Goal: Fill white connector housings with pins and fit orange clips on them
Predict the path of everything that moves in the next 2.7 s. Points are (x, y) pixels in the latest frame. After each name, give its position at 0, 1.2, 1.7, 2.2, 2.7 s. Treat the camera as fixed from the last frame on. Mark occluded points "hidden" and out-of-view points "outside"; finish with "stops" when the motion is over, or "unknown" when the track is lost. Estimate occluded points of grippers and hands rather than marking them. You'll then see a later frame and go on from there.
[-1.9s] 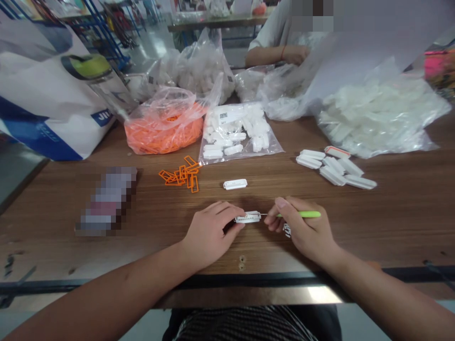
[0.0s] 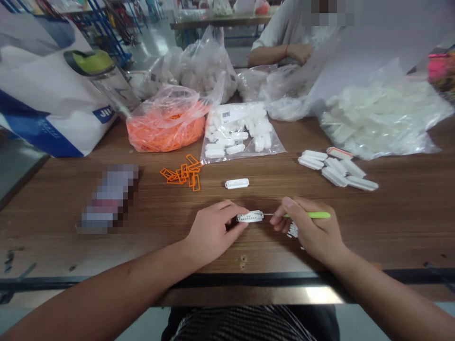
green-handled pick tool: (307, 215) (299, 210) (303, 212) stops

